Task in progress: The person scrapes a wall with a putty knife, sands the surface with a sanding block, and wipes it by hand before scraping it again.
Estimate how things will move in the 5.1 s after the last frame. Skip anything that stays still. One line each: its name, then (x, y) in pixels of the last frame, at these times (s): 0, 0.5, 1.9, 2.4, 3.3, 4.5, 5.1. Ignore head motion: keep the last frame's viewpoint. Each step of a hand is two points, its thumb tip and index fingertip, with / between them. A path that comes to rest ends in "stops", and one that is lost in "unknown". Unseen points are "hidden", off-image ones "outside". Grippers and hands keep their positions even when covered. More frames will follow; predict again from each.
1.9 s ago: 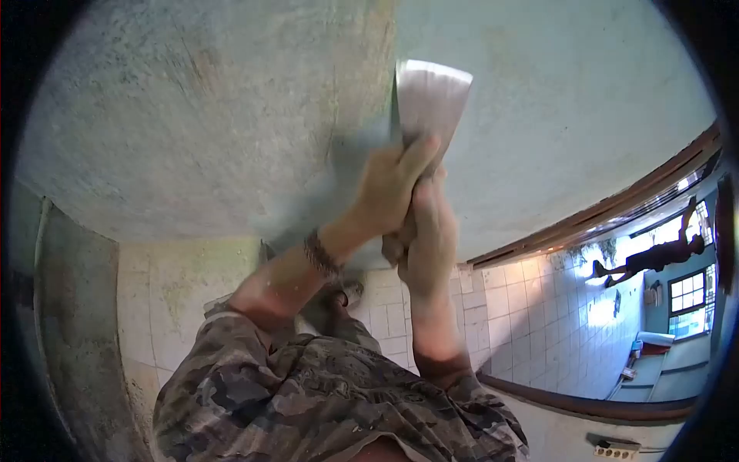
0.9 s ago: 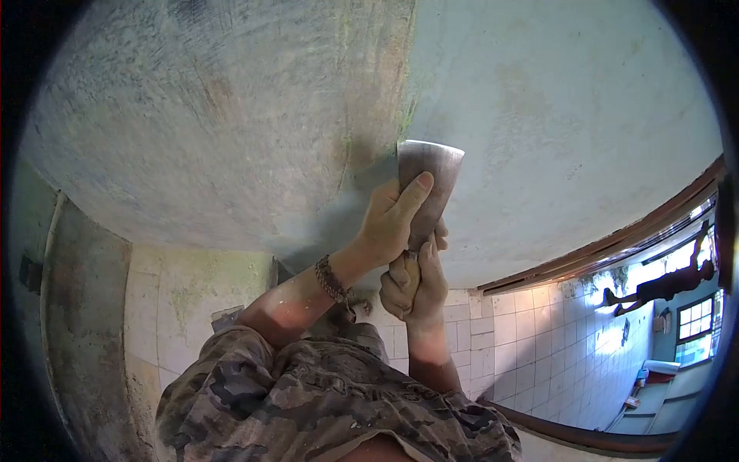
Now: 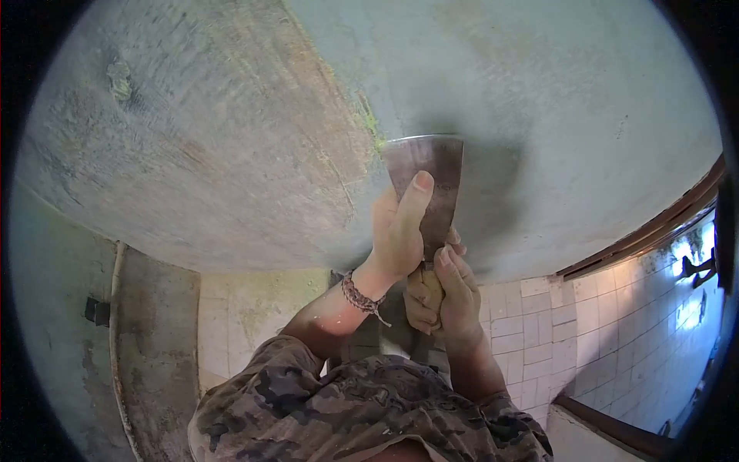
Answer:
putty knife with wooden handle: (430, 231) (430, 237) (410, 221) (401, 194) (382, 180) (320, 78) (374, 179)
left hand: (420, 170)/(443, 196) (423, 168)/(439, 183) (400, 157)/(423, 166) (385, 119)/(418, 158) (353, 72)/(401, 121) outside/(350, 9) (341, 55)/(394, 89)
right hand: (447, 247)/(419, 261) (443, 249)/(420, 276) (425, 246)/(402, 282) (422, 223)/(394, 259) (412, 199)/(377, 222) (364, 68)/(283, 134) (400, 201)/(363, 187)

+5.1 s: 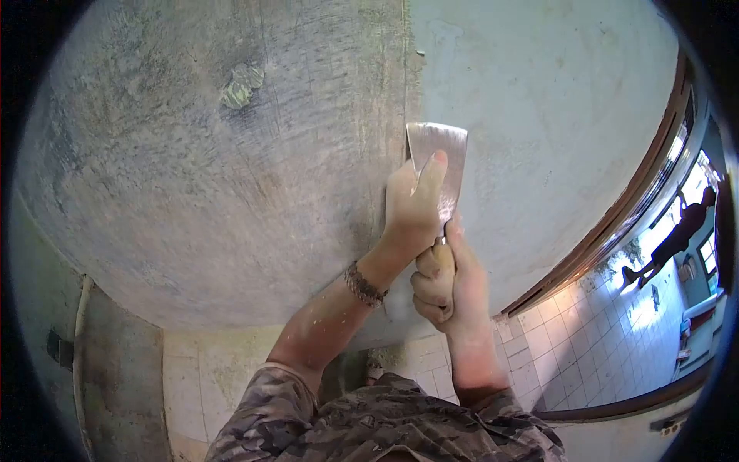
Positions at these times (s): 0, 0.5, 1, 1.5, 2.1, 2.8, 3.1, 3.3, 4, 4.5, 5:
putty knife with wooden handle: (442, 214) (462, 176) (473, 161) (464, 174) (451, 181) (458, 170) (475, 121) (474, 163) (434, 146) (453, 137) (454, 87)
left hand: (440, 148)/(449, 168) (470, 114)/(465, 124) (473, 95)/(478, 120) (466, 129)/(469, 142) (444, 112)/(449, 140) (465, 87)/(455, 120) (455, 38)/(459, 83) (455, 77)/(461, 111) (436, 60)/(442, 90) (485, 169)/(468, 177) (488, 104)/(482, 139)
right hand: (454, 225)/(433, 219) (483, 184)/(449, 188) (492, 168)/(464, 169) (478, 190)/(444, 193) (470, 193)/(438, 196) (474, 175)/(442, 189) (494, 121)/(469, 135) (496, 148)/(471, 169) (505, 171)/(507, 135) (448, 89)/(431, 35) (418, 56)/(400, 8)

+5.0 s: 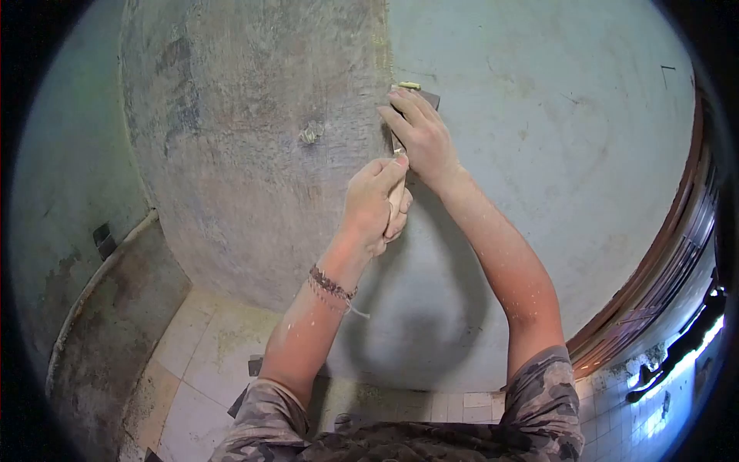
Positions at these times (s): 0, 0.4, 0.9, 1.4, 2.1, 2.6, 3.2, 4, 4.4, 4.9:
putty knife with wooden handle: (400, 150) (399, 159) (405, 162) (405, 140) (407, 152) (394, 145) (400, 141) (401, 82) (410, 122) (407, 70)
left hand: (401, 157)/(407, 177) (402, 173)/(408, 191) (408, 170)/(413, 185) (408, 140)/(417, 158) (408, 153)/(413, 170) (393, 148)/(401, 165) (399, 144)/(408, 161) (399, 87)/(412, 105) (411, 119)/(423, 137) (406, 70)/(418, 85)
right hand: (393, 133)/(383, 108) (394, 136)/(387, 116) (399, 135)/(392, 117) (400, 123)/(397, 108) (403, 127)/(399, 113) (390, 119)/(385, 105) (394, 116)/(389, 102) (392, 66)/(387, 46) (405, 93)/(396, 78) (403, 50)/(394, 34)

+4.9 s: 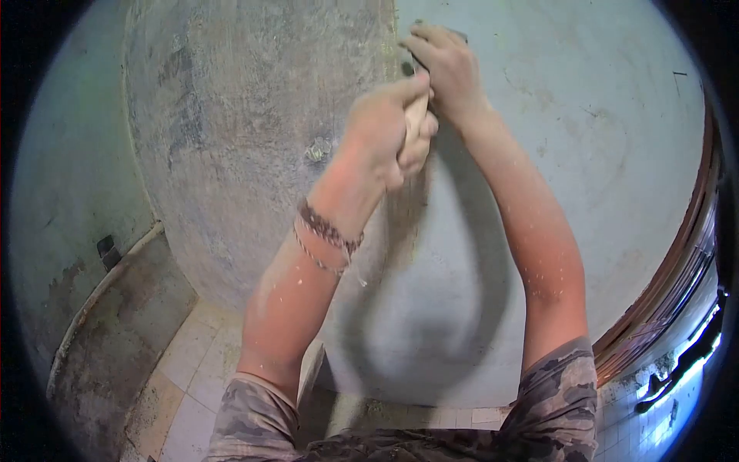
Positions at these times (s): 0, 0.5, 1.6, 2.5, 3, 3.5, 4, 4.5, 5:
putty knife with wooden handle: (420, 83) (429, 134) (420, 84) (412, 129) (402, 151) (409, 139) (416, 103) (416, 130) (410, 80)
left hand: (420, 83)/(433, 100) (431, 135)/(443, 153) (420, 79)/(435, 99) (410, 141)/(422, 158) (396, 157)/(409, 170) (405, 142)/(419, 157) (411, 100)/(427, 118) (417, 128)/(431, 145) (412, 73)/(426, 93)
right hand: (415, 61)/(405, 43) (419, 105)/(415, 91) (415, 62)/(406, 40) (404, 108)/(398, 88) (396, 123)/(388, 104) (401, 110)/(393, 89) (407, 80)/(397, 60) (409, 103)/(400, 79) (404, 65)/(394, 41)

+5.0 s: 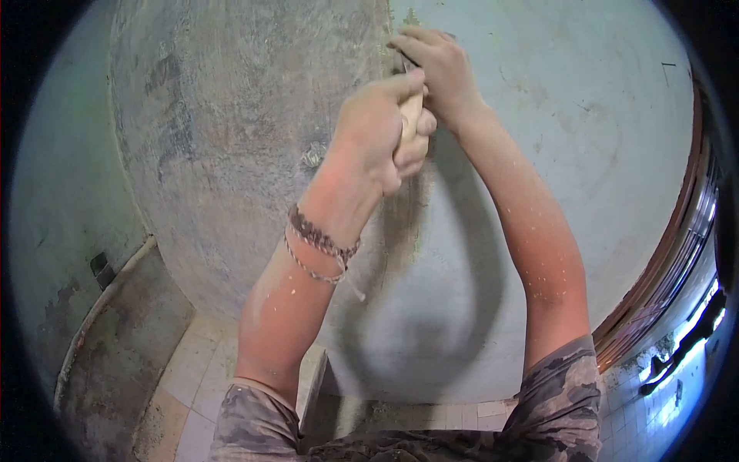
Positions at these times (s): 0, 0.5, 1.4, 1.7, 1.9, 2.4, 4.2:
putty knife with wooden handle: (412, 81) (400, 100) (386, 119) (384, 109) (387, 77) (379, 69) outside
left hand: (416, 74)/(431, 95) (404, 97)/(420, 114) (412, 114)/(424, 132) (416, 108)/(429, 126) (408, 79)/(424, 97) (404, 66)/(416, 86) outside/(387, 7)
right hand: (403, 66)/(393, 42) (394, 79)/(387, 52) (399, 96)/(391, 73) (404, 86)/(395, 59) (402, 69)/(391, 43) (392, 57)/(386, 31) (367, 6)/outside

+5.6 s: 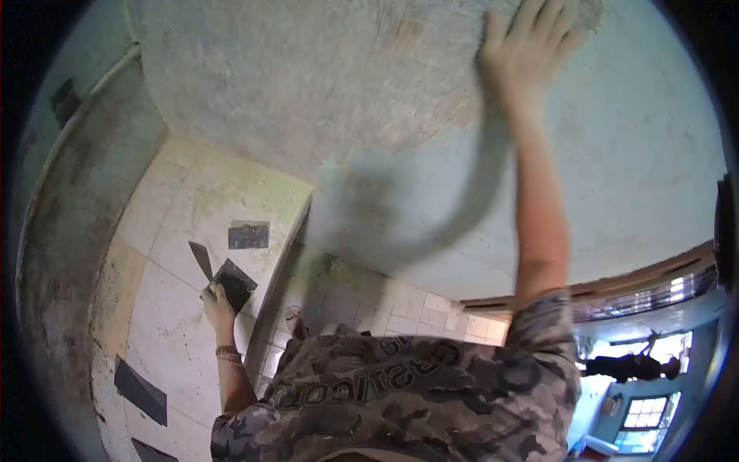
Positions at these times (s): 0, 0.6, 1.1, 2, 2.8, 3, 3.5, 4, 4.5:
putty knife with wooden handle: (208, 275) (199, 272) (190, 274) (195, 261) stops
dark sandpaper sanding block: (248, 234) (248, 234) (249, 221) (525, 56) hidden (514, 45) hidden (579, 3) (446, 127)
left hand: (217, 285)/(213, 286) (207, 281)/(199, 284) (193, 287)/(186, 280) (531, 111)/(546, 77) unknown
right hand: (492, 16)/outside (288, 252)/(286, 244) (257, 226)/(259, 223) (497, 98)/(514, 77) unknown

